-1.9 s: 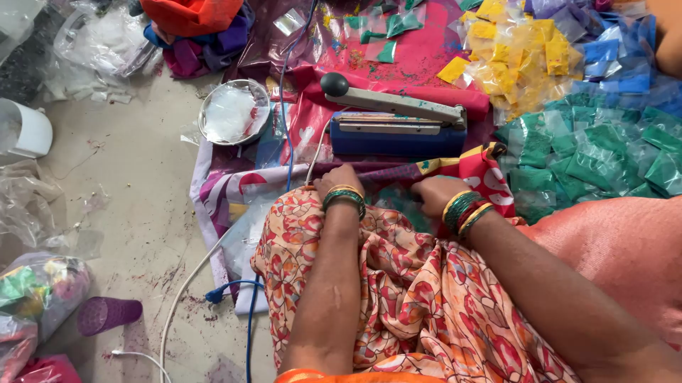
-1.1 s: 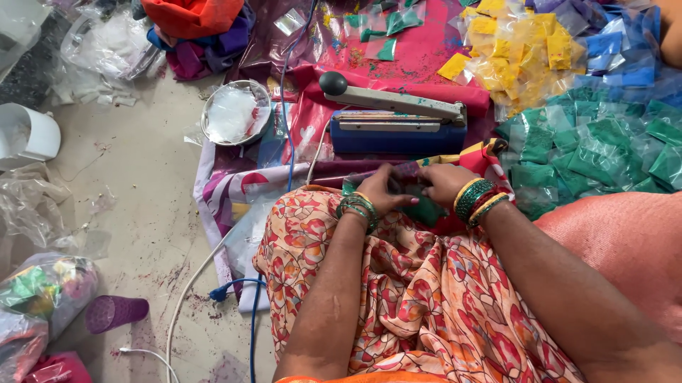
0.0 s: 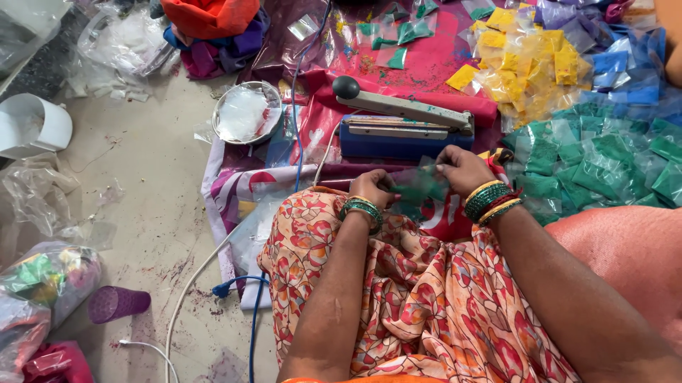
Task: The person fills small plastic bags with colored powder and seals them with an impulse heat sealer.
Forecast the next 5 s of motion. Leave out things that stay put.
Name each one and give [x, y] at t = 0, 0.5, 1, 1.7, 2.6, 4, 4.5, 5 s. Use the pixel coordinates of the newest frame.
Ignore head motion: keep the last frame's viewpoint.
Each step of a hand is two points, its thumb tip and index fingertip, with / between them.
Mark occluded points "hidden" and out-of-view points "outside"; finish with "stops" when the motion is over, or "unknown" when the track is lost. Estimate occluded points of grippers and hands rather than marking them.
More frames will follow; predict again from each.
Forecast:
blue impulse heat sealer with grey lever: [406, 126] [406, 126] [406, 126] [406, 126] [411, 139] [413, 147] [417, 140] [417, 140]
small clear bag of green powder: [417, 184] [414, 173] [415, 181] [407, 173] [400, 161] [408, 160] stops
left hand: [399, 196]/[392, 188] [400, 185]/[394, 176] [405, 179]/[405, 176] [392, 165]/[392, 166] [380, 83]/[350, 69] [378, 104]/[349, 106] [367, 92]/[342, 66] [392, 164]/[384, 165]
right hand: [437, 167]/[436, 166] [427, 190]/[422, 171] [424, 178]/[425, 176] [413, 183]/[410, 172] [404, 165]/[404, 163] [410, 193]/[408, 188] [409, 181]/[407, 182] [420, 163]/[416, 166]

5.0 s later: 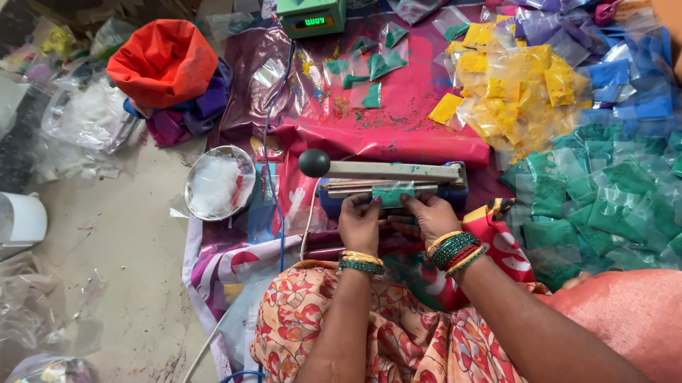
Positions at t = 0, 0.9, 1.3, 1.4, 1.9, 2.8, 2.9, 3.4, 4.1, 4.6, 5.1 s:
small clear bag of green powder: [392, 195] [390, 213] [395, 220] [441, 199] hidden hidden hidden hidden hidden hidden hidden
small clear bag of green powder: hidden hidden hidden hidden hidden [418, 249] [421, 249] [421, 239] [409, 239] [409, 226] [397, 209]
left hand: [377, 197]/[369, 197] [384, 208]/[380, 198] [377, 213]/[375, 212] [369, 210]/[365, 209] [399, 240]/[396, 230] [409, 259]/[411, 230] [418, 268]/[422, 232] [410, 225]/[413, 218] [397, 218]/[398, 216] [389, 210]/[389, 209] [360, 197]/[356, 194]
right hand: [405, 195]/[402, 196] [397, 202]/[391, 196] [404, 214]/[403, 211] [451, 194]/[454, 188] [531, 182]/[532, 170] [439, 246]/[423, 231] [436, 245]/[421, 231] [435, 235]/[428, 231] [426, 236]/[427, 230] [415, 246]/[412, 211] [404, 220]/[400, 212]

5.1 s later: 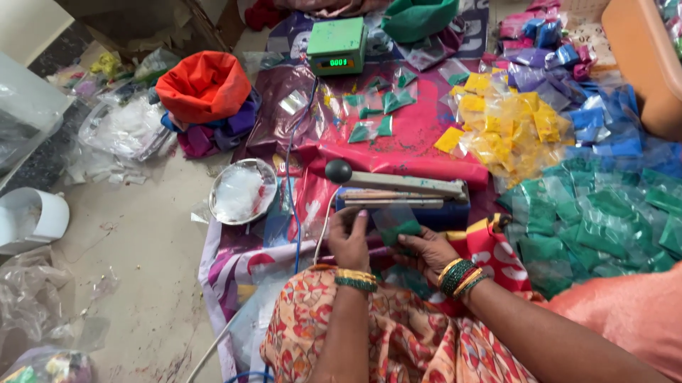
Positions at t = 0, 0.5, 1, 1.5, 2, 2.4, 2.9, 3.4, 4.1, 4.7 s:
small clear bag of green powder: [396, 226] [386, 216] [395, 208] [395, 209] [395, 209] [395, 209] [399, 211] [394, 208] [391, 232] hidden
left hand: [364, 212]/[361, 210] [345, 130]/[335, 137] [364, 153]/[337, 155] [364, 159]/[338, 164] [364, 161]/[340, 156] [337, 164]/[302, 147] [381, 216]/[377, 220] [385, 212]/[383, 211] [385, 227]/[385, 225] [400, 260]/[390, 250]
right hand: [402, 237]/[399, 230] [391, 224]/[387, 219] [395, 215]/[392, 210] [390, 231]/[386, 226] [390, 236]/[386, 230] [395, 229]/[399, 223] [408, 214]/[403, 216] [408, 209]/[402, 208] [399, 225]/[397, 223] [588, 199]/[616, 181]

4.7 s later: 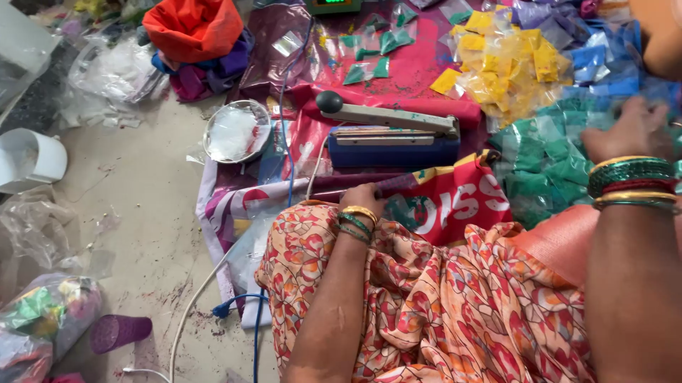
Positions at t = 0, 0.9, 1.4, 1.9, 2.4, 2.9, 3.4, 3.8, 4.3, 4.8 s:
small clear bag of green powder: [357, 73] [357, 73] [357, 73] [357, 73] [349, 63] [389, 127] [392, 170] [387, 166] [374, 162] [364, 165]
left hand: [386, 200]/[377, 192] [386, 205]/[383, 193] [288, 135]/[283, 138] [280, 139]/[282, 141] [292, 142]/[297, 144] [379, 151]/[361, 121] [396, 175]/[395, 170] [376, 156]/[386, 160] [347, 148]/[354, 145] [337, 73]/[305, 53]
right hand: [574, 134]/[606, 115] [422, 198]/[418, 186] [416, 171]/[414, 160] [361, 90]/[366, 90] [355, 61]/[353, 60] [411, 130]/[407, 122] [419, 174]/[415, 164] [412, 164]/[411, 148] [389, 169]/[388, 165] [378, 168]/[378, 164]

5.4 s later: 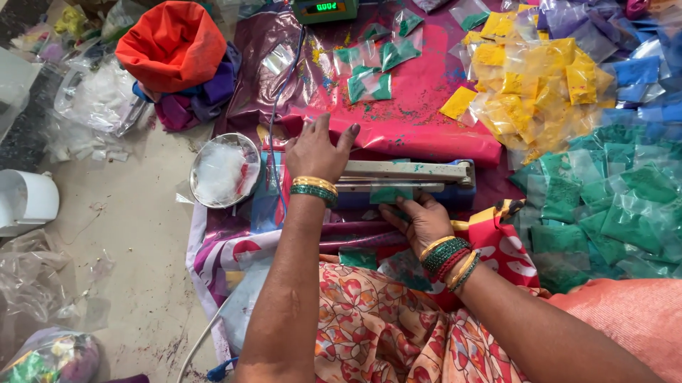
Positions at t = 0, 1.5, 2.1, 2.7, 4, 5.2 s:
small clear bag of green powder: [390, 194] [400, 196] [400, 196] [396, 197] [393, 222] [555, 186]
left hand: [357, 128]/[324, 114] [362, 137]/[331, 132] [369, 201]/[360, 203] [380, 196]/[375, 196] [381, 219]/[378, 212] [334, 229]/[320, 210]
right hand: [401, 199]/[400, 190] [412, 227]/[416, 209] [414, 206]/[413, 208] [412, 200]/[407, 196] [400, 217]/[396, 216] [597, 209]/[608, 193]

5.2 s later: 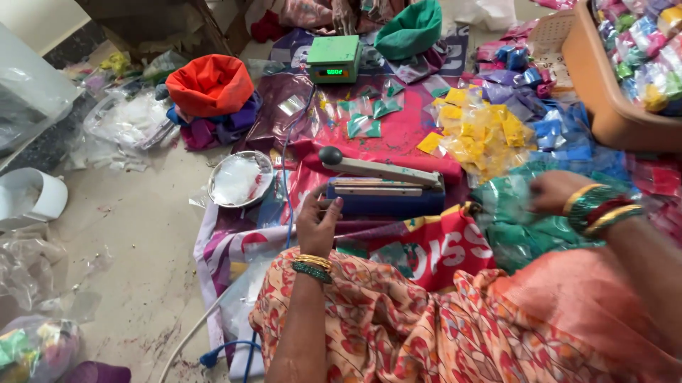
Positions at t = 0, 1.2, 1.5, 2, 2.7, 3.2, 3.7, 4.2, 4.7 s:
blue impulse heat sealer with grey lever: [385, 186] [385, 186] [385, 186] [385, 186] [385, 186] [385, 186] [393, 172] stops
small clear bag of green powder: hidden [369, 124] [390, 109] [407, 212] [390, 200] [383, 199] [382, 195] [389, 191] [390, 189]
left hand: [339, 200]/[328, 186] [308, 196]/[314, 199] [311, 195]/[312, 195] [396, 208]/[396, 204] [378, 194]/[380, 197] [348, 184]/[337, 175] [358, 118]/[332, 103] [355, 134]/[334, 125] [358, 134]/[334, 130]
right hand: [531, 209]/[538, 199] [365, 112]/[367, 111] [386, 113]/[387, 107] [427, 203]/[421, 198] [393, 212]/[389, 207] [390, 202]/[384, 201] [388, 194]/[385, 193] [394, 191]/[389, 188] [394, 203]/[399, 198]

